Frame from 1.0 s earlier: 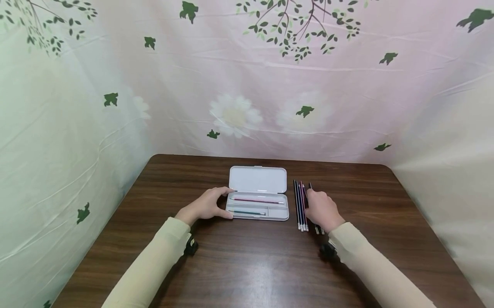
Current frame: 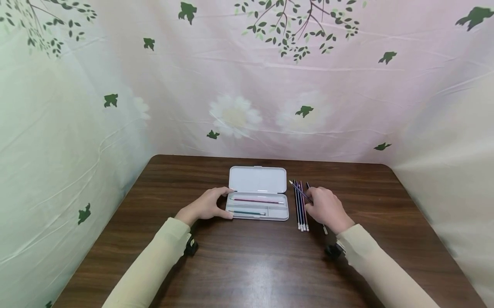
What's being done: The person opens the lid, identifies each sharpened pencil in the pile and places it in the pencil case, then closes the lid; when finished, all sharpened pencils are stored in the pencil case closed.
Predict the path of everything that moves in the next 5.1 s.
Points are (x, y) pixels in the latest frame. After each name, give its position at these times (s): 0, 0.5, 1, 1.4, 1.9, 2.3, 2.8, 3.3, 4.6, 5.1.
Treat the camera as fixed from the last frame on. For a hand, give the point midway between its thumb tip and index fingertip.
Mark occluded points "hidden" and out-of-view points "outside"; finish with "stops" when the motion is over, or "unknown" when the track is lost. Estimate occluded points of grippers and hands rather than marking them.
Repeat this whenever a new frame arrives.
dark sharpened pencil: (306, 196) (283, 197) (262, 202) (254, 201) stops
right hand: (313, 203) (293, 201) (272, 204) (264, 203) (264, 202) (284, 200) (303, 202) (306, 204) (311, 206) (313, 205)

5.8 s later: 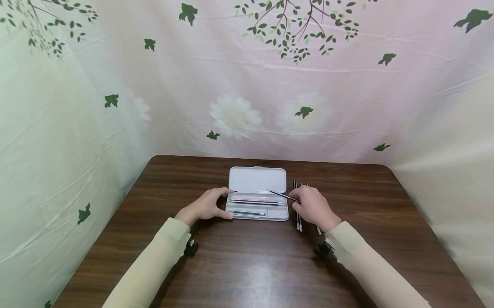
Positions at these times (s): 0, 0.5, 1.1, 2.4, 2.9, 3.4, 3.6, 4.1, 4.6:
dark blue sharpened pencil: (291, 198) (265, 203) (256, 203) (258, 204) (258, 204) (258, 204) (258, 204) hidden hidden
right hand: (297, 202) (282, 204) (268, 203) (290, 190) (293, 184) (289, 195) (289, 199) (287, 210) (287, 210)

